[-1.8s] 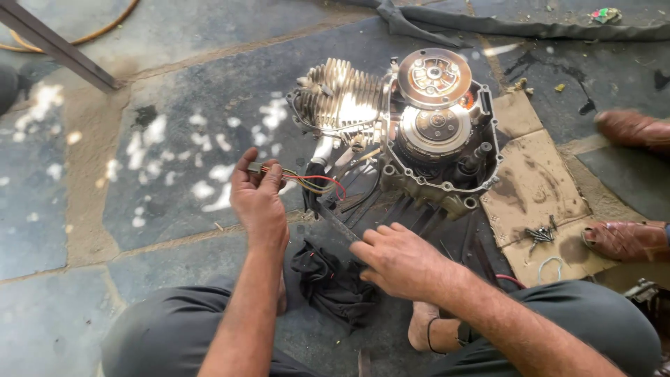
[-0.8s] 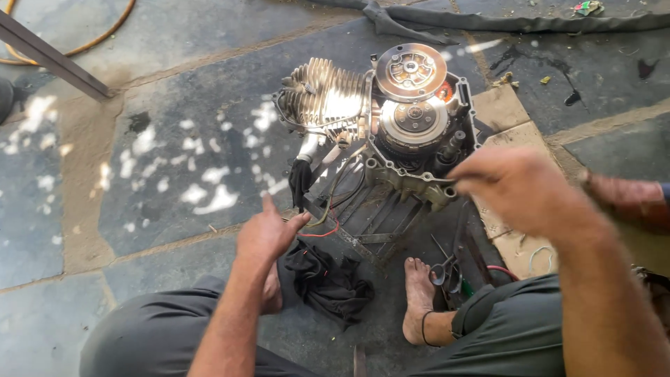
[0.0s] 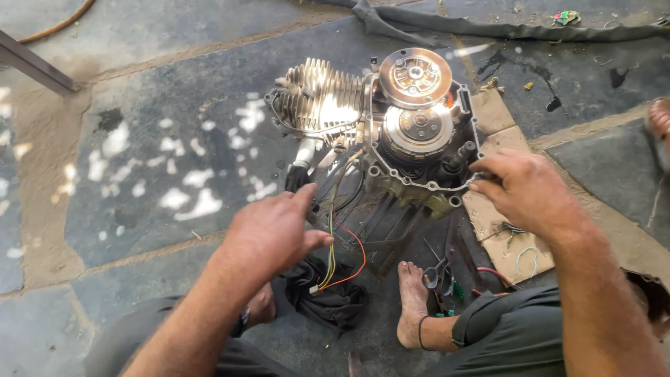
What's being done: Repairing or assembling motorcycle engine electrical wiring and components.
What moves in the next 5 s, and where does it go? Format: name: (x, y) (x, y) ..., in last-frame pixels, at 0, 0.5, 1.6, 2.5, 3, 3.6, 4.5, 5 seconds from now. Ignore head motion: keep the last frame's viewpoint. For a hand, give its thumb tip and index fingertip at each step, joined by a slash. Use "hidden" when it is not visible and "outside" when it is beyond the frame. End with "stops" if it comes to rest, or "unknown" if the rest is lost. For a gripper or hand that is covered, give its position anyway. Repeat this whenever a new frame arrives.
multicolored wire harness with white connector: (337, 257) (337, 257) (327, 241) (313, 204) (310, 203) (320, 208) (311, 215) (325, 213)
left hand: (331, 245)/(306, 185) (329, 247)/(307, 186) (317, 257)/(318, 240) (302, 211)/(306, 193) (287, 205)/(296, 191) (317, 216)/(312, 192) (273, 197)/(293, 204) (315, 214)/(313, 211)
right hand: (473, 186)/(475, 168) (468, 177)/(494, 176) (344, 263)/(334, 237) (323, 207)/(323, 198) (332, 201)/(332, 195) (335, 204)/(328, 209) (340, 204)/(334, 211) (323, 226)/(324, 205)

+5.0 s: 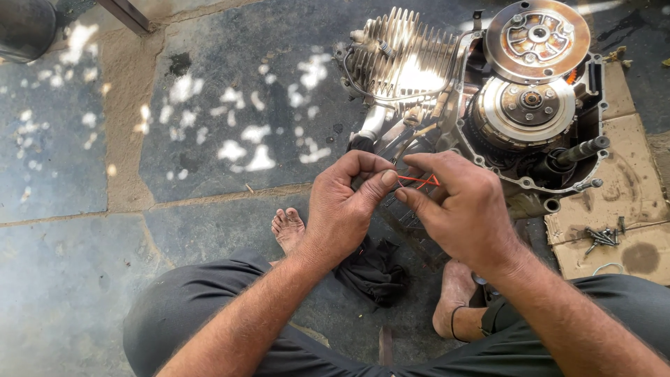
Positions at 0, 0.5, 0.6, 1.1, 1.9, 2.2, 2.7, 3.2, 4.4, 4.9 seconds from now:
multicolored wire harness with white connector: (404, 177) (398, 174) (403, 180) (389, 175) (400, 173) (399, 171) (390, 168) (401, 175) (398, 177) (397, 188)
left hand: (394, 176)/(390, 173) (391, 175)/(385, 175) (399, 181)/(390, 181) (373, 164)/(372, 166) (406, 194)/(399, 187) (405, 195)/(398, 192) (365, 161)/(365, 162) (387, 171)/(392, 162) (381, 182)/(385, 176) (404, 208)/(405, 183)
right hand: (399, 191)/(404, 167) (396, 181)/(406, 160) (402, 190)/(412, 157) (415, 185)/(421, 181) (410, 195)/(415, 185) (406, 198)/(410, 195) (440, 200)/(431, 209) (427, 188)/(423, 176) (437, 186)/(438, 187) (412, 195)/(418, 190)

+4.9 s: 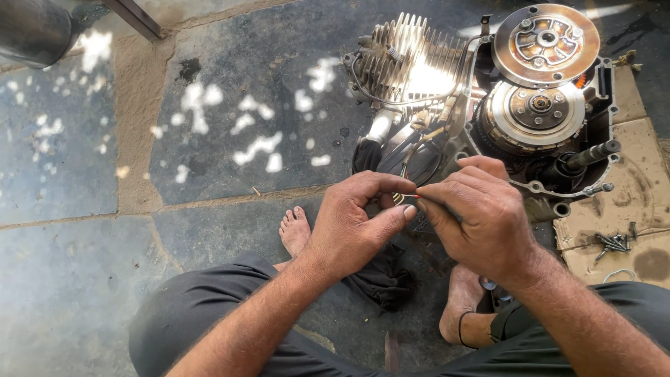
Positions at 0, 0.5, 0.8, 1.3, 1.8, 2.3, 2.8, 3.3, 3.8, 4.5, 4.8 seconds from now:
multicolored wire harness with white connector: (402, 193) (407, 183) (398, 177) (394, 176) (395, 189) (388, 201) (394, 193) (401, 203) (406, 185) (408, 189) (408, 193)
left hand: (409, 213)/(410, 188) (403, 203)/(398, 200) (363, 170)/(369, 163) (368, 182)/(366, 145) (379, 192)/(380, 174) (360, 201)/(364, 187) (364, 204)/(361, 187) (383, 209)/(391, 186) (370, 211)/(377, 199) (370, 209)/(382, 197) (372, 211)/(386, 199)
right hand: (417, 199)/(423, 195) (418, 207)/(422, 206) (437, 197)/(438, 192) (427, 194)/(430, 182) (410, 192)/(415, 187) (404, 196)/(405, 197) (417, 191)/(419, 189) (416, 203)/(418, 199) (394, 241)/(396, 226) (397, 256)/(393, 241) (393, 262)/(389, 250)

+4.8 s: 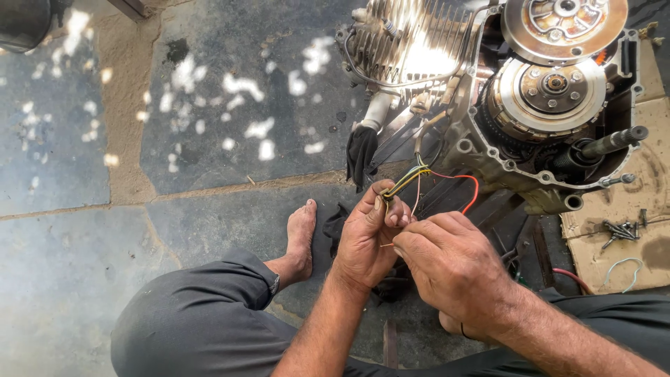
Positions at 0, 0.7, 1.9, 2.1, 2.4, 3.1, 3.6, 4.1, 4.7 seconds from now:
multicolored wire harness with white connector: (416, 178) (422, 186) (422, 189) (421, 193) (423, 194) (426, 206) (426, 208) (426, 190) (426, 202)
left hand: (377, 199)/(392, 185) (384, 202)/(402, 192) (394, 195)/(411, 183) (399, 198)/(418, 185) (402, 199)/(421, 188) (418, 208)/(432, 205) (421, 213)/(433, 209) (399, 207)/(414, 199) (407, 211)/(422, 199)
right hand: (401, 253)/(396, 241) (443, 218)/(433, 200) (442, 195)/(440, 173) (435, 201)/(433, 181) (448, 209)/(436, 187) (443, 204)/(436, 187) (443, 196)/(444, 196) (446, 215)/(456, 201) (438, 210)/(436, 181)

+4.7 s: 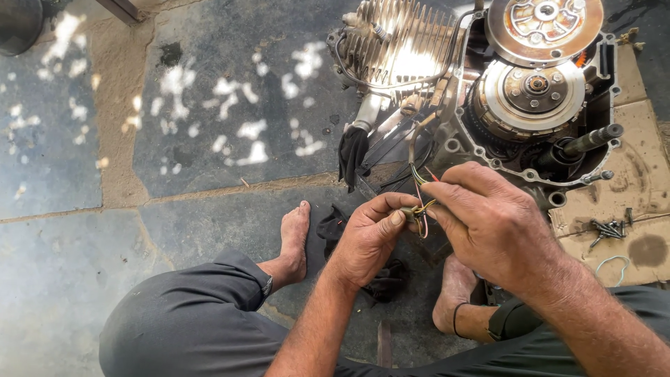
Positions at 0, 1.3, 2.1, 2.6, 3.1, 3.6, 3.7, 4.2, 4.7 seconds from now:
multicolored wire harness with white connector: (420, 204) (423, 189) (417, 185) (421, 193) (419, 200) (417, 182) (416, 181) (414, 186) (415, 190)
left hand: (401, 212)/(416, 201) (406, 213)/(419, 197) (432, 209)/(407, 175) (423, 211)/(419, 189) (418, 216)/(418, 193) (402, 193)/(400, 176) (402, 190)/(400, 172) (390, 187)/(401, 174) (384, 182)/(403, 181)
right hand: (431, 212)/(429, 184) (442, 206)/(431, 192) (433, 188)/(433, 182) (434, 189)/(438, 186) (424, 190)/(425, 184) (440, 181)/(442, 165) (439, 187)/(440, 175) (429, 189)/(430, 177) (428, 190)/(429, 184)

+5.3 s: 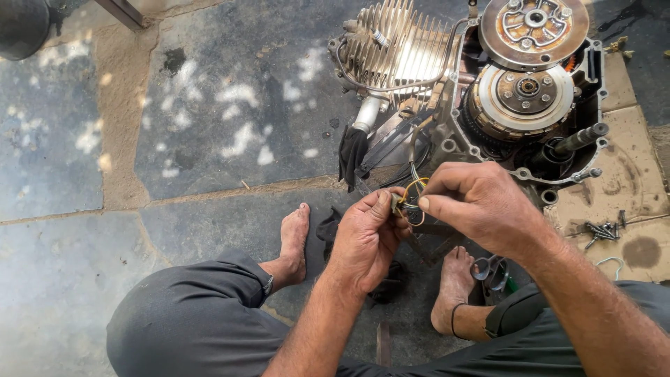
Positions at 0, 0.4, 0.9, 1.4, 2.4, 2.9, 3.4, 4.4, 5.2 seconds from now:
multicolored wire harness with white connector: (412, 199) (406, 198) (413, 194) (377, 204) (371, 198) (406, 216) (361, 190) (356, 185) (360, 185)
left hand: (383, 190)/(402, 192) (379, 189)/(399, 190) (385, 188)/(404, 188) (382, 194)/(403, 195) (339, 186)/(352, 187) unknown
right hand: (427, 203)/(428, 203) (417, 204)/(425, 200) (421, 205)/(420, 199) (402, 230)/(399, 216) (433, 232)/(423, 220) (442, 242)/(434, 232) (443, 236)/(434, 224) (429, 224)/(425, 219) (437, 213)/(425, 207)

